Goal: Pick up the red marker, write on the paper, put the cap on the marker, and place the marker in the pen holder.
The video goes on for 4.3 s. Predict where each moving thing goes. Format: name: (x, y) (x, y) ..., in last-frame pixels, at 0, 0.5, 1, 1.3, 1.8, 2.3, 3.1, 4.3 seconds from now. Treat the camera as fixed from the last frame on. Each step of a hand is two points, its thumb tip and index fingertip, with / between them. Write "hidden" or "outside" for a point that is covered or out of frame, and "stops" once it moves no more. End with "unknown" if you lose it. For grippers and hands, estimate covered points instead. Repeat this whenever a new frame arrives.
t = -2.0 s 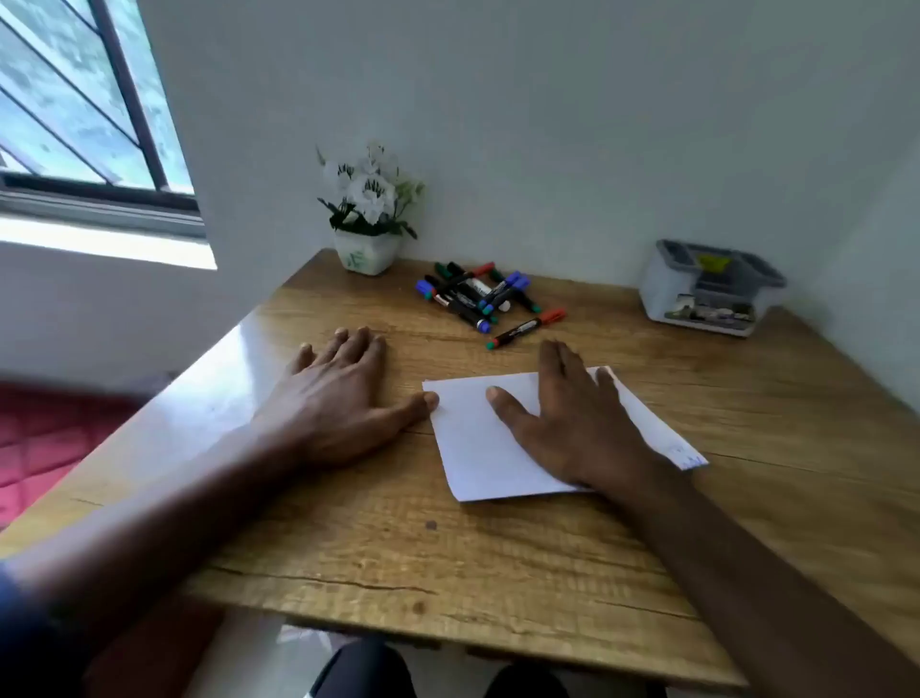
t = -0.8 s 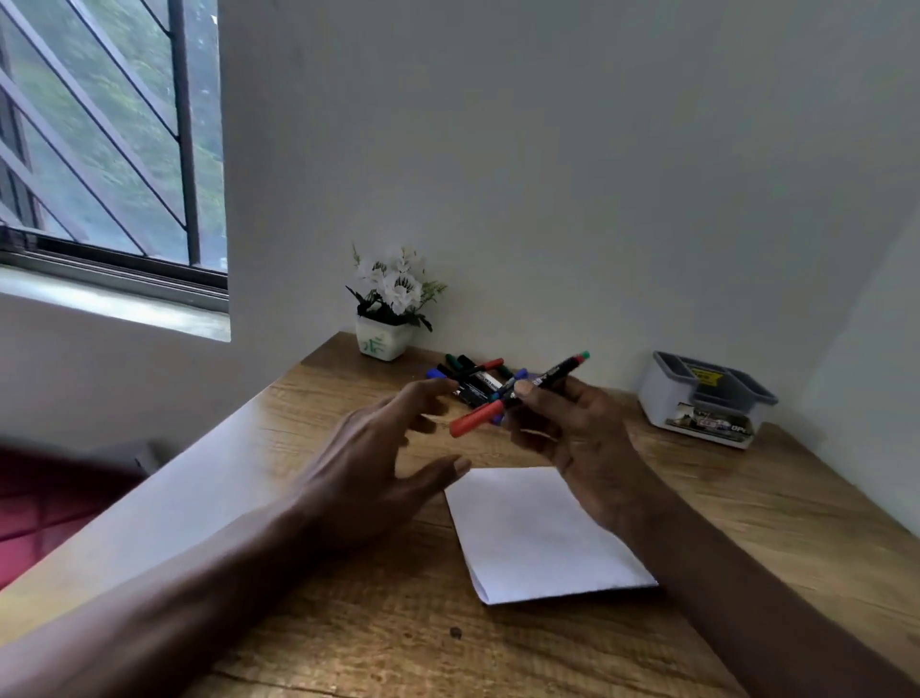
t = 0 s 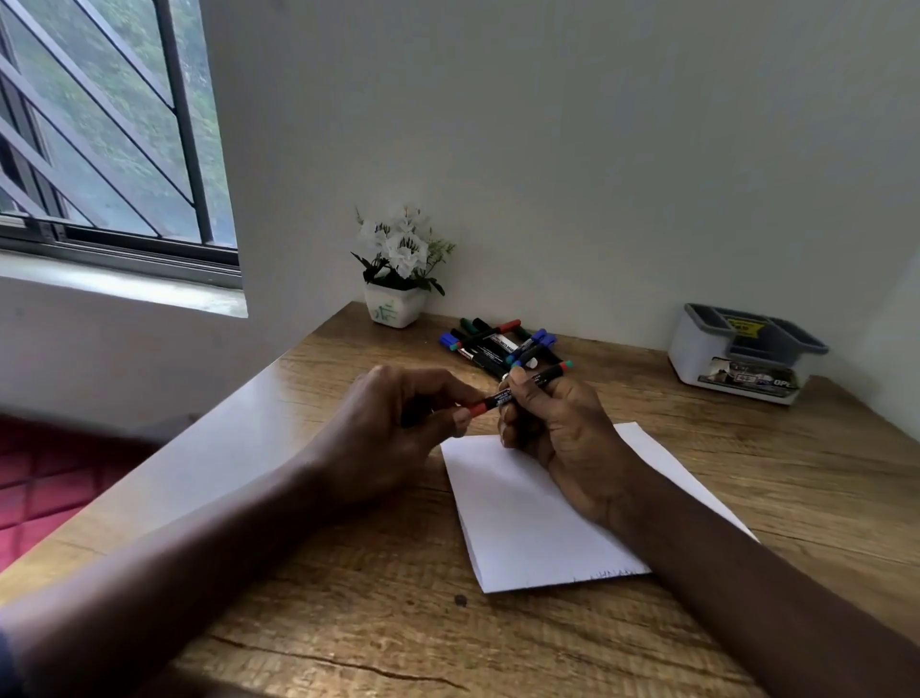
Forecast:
black marker with red band and green end: (517, 390) (522, 385) (545, 385) (545, 384) (552, 430) (584, 390) (537, 400) (549, 397)
red marker cap: (469, 412) (462, 403) (449, 375) (450, 384) stops
folded white paper: (582, 507) (582, 507) (582, 507) (582, 507) (601, 492) (578, 468) (550, 446) (550, 446)
left hand: (467, 413)/(484, 399) (456, 403)/(483, 373) (457, 366)/(441, 375) (454, 355)/(441, 367) (480, 421)/(451, 355) stops
right hand: (508, 374)/(499, 391) (522, 367)/(512, 374) (521, 366)/(515, 372) (518, 366)/(507, 379) (506, 411)/(511, 393) (548, 360)/(517, 371) (473, 414)/(483, 425) (483, 409)/(494, 428)

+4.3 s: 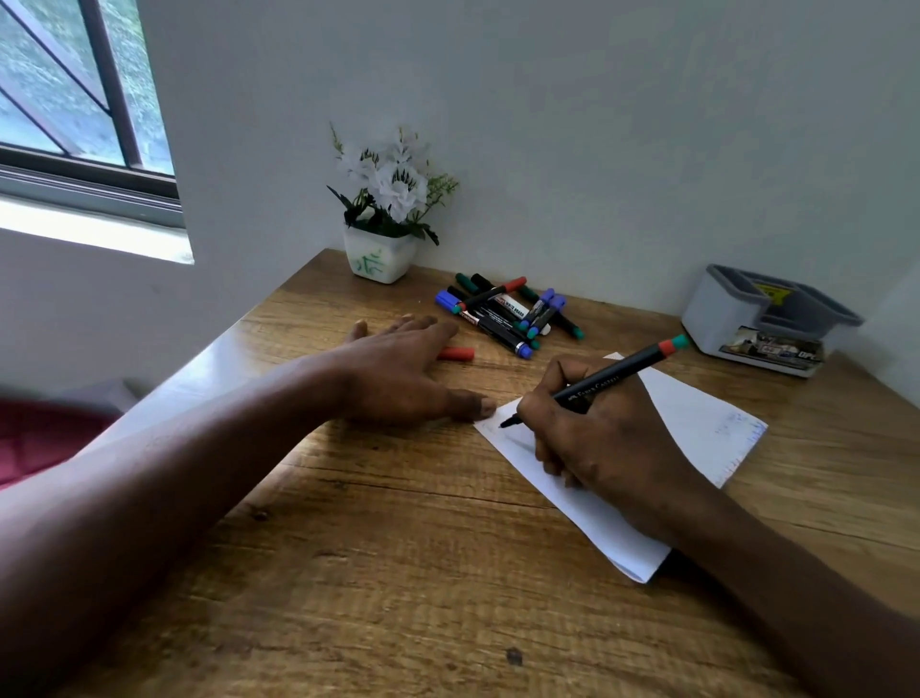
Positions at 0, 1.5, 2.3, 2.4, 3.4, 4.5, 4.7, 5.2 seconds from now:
black marker with red band and green end: (597, 381) (597, 380) (605, 377) (602, 377) (631, 359) (647, 355) (666, 309) (693, 242)
red marker cap: (456, 354) (456, 354) (456, 354) (456, 354) (473, 324) (546, 352) (559, 326) hidden
left hand: (494, 399)/(463, 317) (495, 398)/(464, 315) (494, 400)/(463, 317) (492, 399)/(462, 317) (477, 324)/(482, 321) (549, 348)/(550, 347) (518, 325)/(500, 315) (503, 377)/(466, 312)
right hand: (514, 395)/(529, 418) (521, 394)/(526, 410) (531, 388)/(532, 400) (526, 390)/(530, 402) (598, 344)/(551, 332) (586, 346)/(556, 341) (614, 317)/(596, 306) (681, 277)/(690, 249)

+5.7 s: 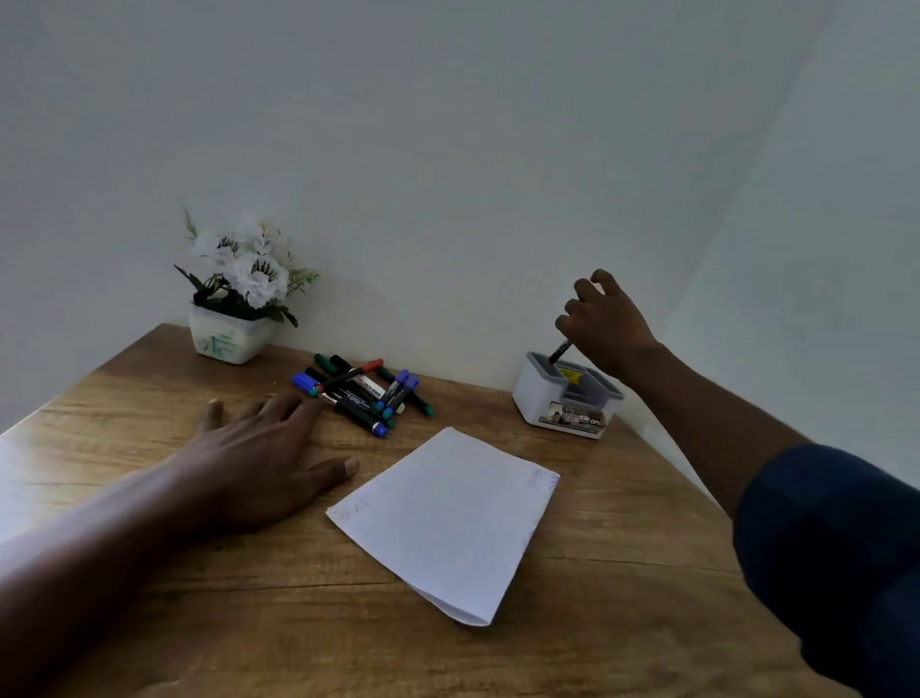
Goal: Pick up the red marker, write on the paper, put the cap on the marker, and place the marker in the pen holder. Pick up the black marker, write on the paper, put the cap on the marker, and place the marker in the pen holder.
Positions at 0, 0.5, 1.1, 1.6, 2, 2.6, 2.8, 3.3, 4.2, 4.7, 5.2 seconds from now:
black marker with red band and green end: (566, 344) (561, 356) (556, 369) stops
black marker with red band and green end: (344, 377) (344, 377) (344, 377) (369, 348) (429, 401) (421, 409) (417, 407) (437, 408) (452, 448) (428, 437) (428, 439)
red marker cap: (372, 366) (372, 366) (372, 366) (371, 389) (369, 414) (369, 419) (360, 416) (344, 429) (316, 453) stops
left hand: (356, 458)/(330, 394) (355, 459)/(330, 397) (358, 459)/(322, 398) (356, 441)/(315, 366) (380, 423)/(384, 404) (369, 410)/(397, 400) (364, 412)/(396, 400) (343, 448)/(332, 442) (354, 484)/(333, 404) stops
right hand: (595, 318)/(583, 329) (546, 350)/(544, 351) (402, 361)/(371, 349) (356, 349)/(353, 340) (412, 395)/(397, 400) (403, 397)/(380, 402) (405, 395)/(390, 398) (411, 392)/(402, 397) (380, 468)/(379, 472) (367, 478)/(370, 478) (367, 477)/(370, 483)

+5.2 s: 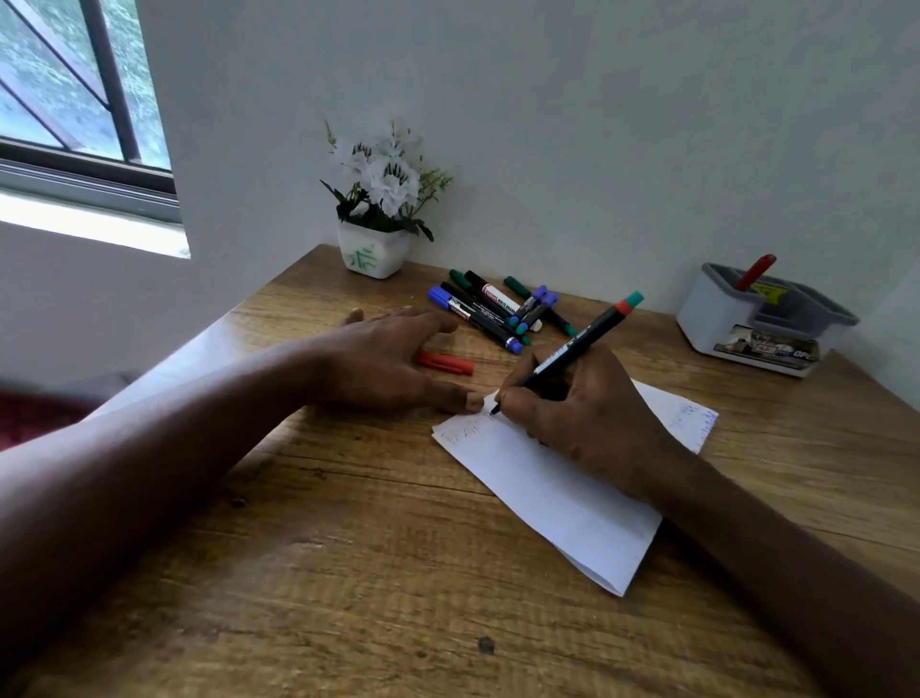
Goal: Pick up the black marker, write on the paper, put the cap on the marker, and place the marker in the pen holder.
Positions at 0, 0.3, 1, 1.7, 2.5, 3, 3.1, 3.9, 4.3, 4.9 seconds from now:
black marker with red band and green end: (566, 354) (567, 349) (573, 348) (581, 341) (592, 336) (630, 339) (630, 340) (596, 345) (587, 344) (573, 347)
red marker cap: (447, 364) (447, 364) (447, 364) (447, 364) (447, 364) (447, 364) (446, 360) (478, 343) (499, 351) (506, 361)
left hand: (484, 395)/(462, 316) (485, 397)/(462, 319) (481, 395)/(462, 317) (483, 395)/(460, 318) (480, 394)/(460, 318) (479, 379)/(463, 318) (477, 359)/(468, 329) (494, 352)/(504, 339) (507, 367)/(517, 341) (509, 373)/(513, 361)
right hand: (496, 390)/(499, 397) (495, 388)/(501, 393) (504, 385)/(502, 390) (512, 376)/(514, 376) (523, 365)/(526, 370) (552, 344)/(538, 337) (568, 330)/(537, 325) (549, 339)/(538, 337) (547, 335)/(535, 350) (545, 330)/(534, 345)

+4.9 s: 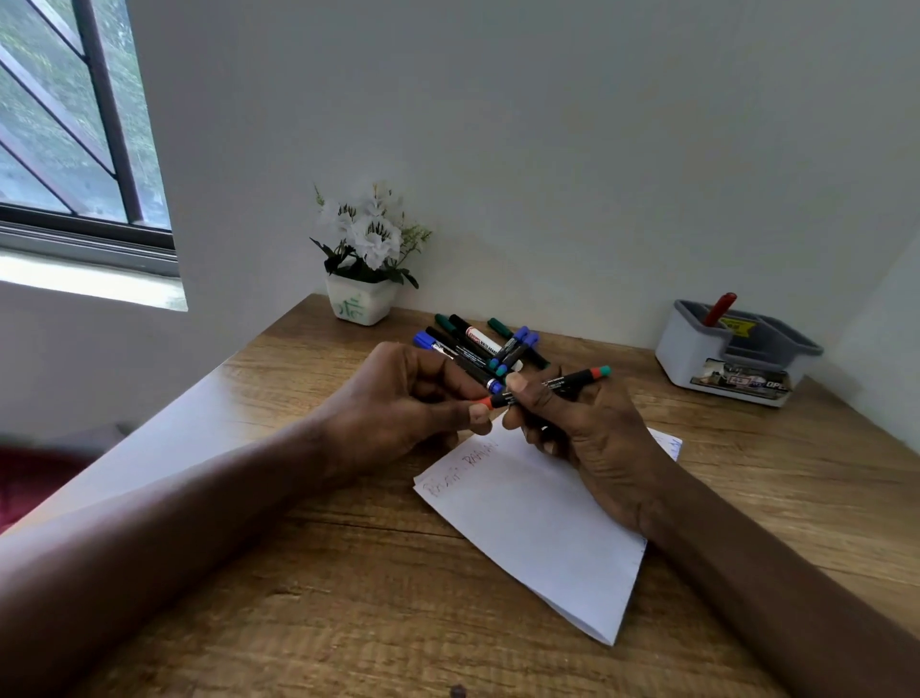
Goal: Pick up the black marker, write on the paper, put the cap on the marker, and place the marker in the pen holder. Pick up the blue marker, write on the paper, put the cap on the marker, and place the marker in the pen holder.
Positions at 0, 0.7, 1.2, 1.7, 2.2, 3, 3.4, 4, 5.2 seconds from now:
black marker with red band and green end: (546, 389) (560, 378) (671, 321) (785, 236) (730, 312) (706, 310) (694, 309) stops
red marker cap: (482, 404) (493, 380) (614, 298) (829, 177) (743, 289) (709, 293) (693, 295) stops
black marker with blue band and green end: (516, 354) (516, 354) (516, 354) (516, 354) (516, 354) (516, 354) (516, 354) (572, 359) (562, 383)
blue marker cap: (530, 340) (530, 340) (530, 340) (530, 340) (530, 340) (530, 340) (524, 354) (511, 383) (499, 395)
left hand: (485, 416)/(488, 405) (489, 428)/(471, 390) (487, 427)/(500, 397) (485, 430)/(498, 398) (485, 427)/(498, 396) (485, 423)/(499, 391) (485, 423)/(496, 391) (505, 388)/(507, 336) (492, 403)/(522, 375)
right hand: (515, 375)/(507, 389) (561, 355)/(516, 368) (674, 286)/(630, 295) (787, 222)/(856, 151) (759, 303)/(740, 269) (641, 283)/(623, 262) (523, 347)/(512, 338) (565, 360)/(558, 360) (558, 359)/(546, 380)

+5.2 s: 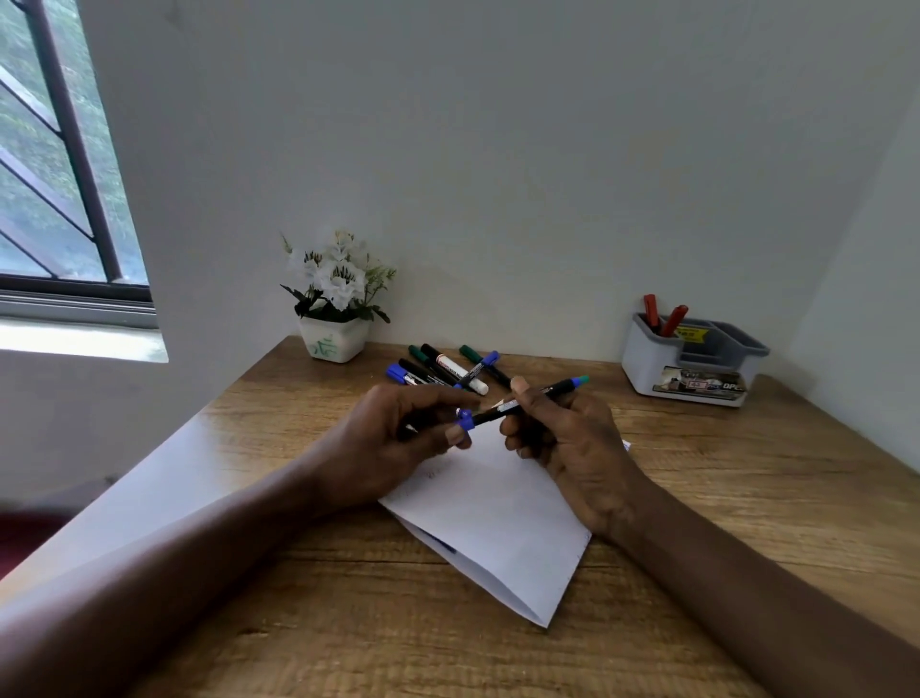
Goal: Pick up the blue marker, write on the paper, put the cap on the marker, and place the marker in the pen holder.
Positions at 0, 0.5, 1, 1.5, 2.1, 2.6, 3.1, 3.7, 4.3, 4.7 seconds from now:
black marker with blue band and green end: (517, 404) (520, 409) (529, 428) (518, 428) (516, 429) (518, 430) (521, 427) (526, 425) (533, 424) (537, 421)
blue marker cap: (463, 420) (407, 431) (404, 439) stops
left hand: (454, 429)/(481, 400) (428, 434)/(433, 411) (440, 480)/(430, 404) (434, 478)/(432, 412) stops
right hand: (512, 382)/(503, 403) (526, 383)/(486, 397) (463, 441)/(458, 449) (464, 460)/(473, 469) (461, 461)/(473, 471) (465, 460)/(476, 468) (467, 458)/(479, 467) (474, 453)/(484, 464) (480, 449)/(492, 461) (484, 445)/(496, 460)

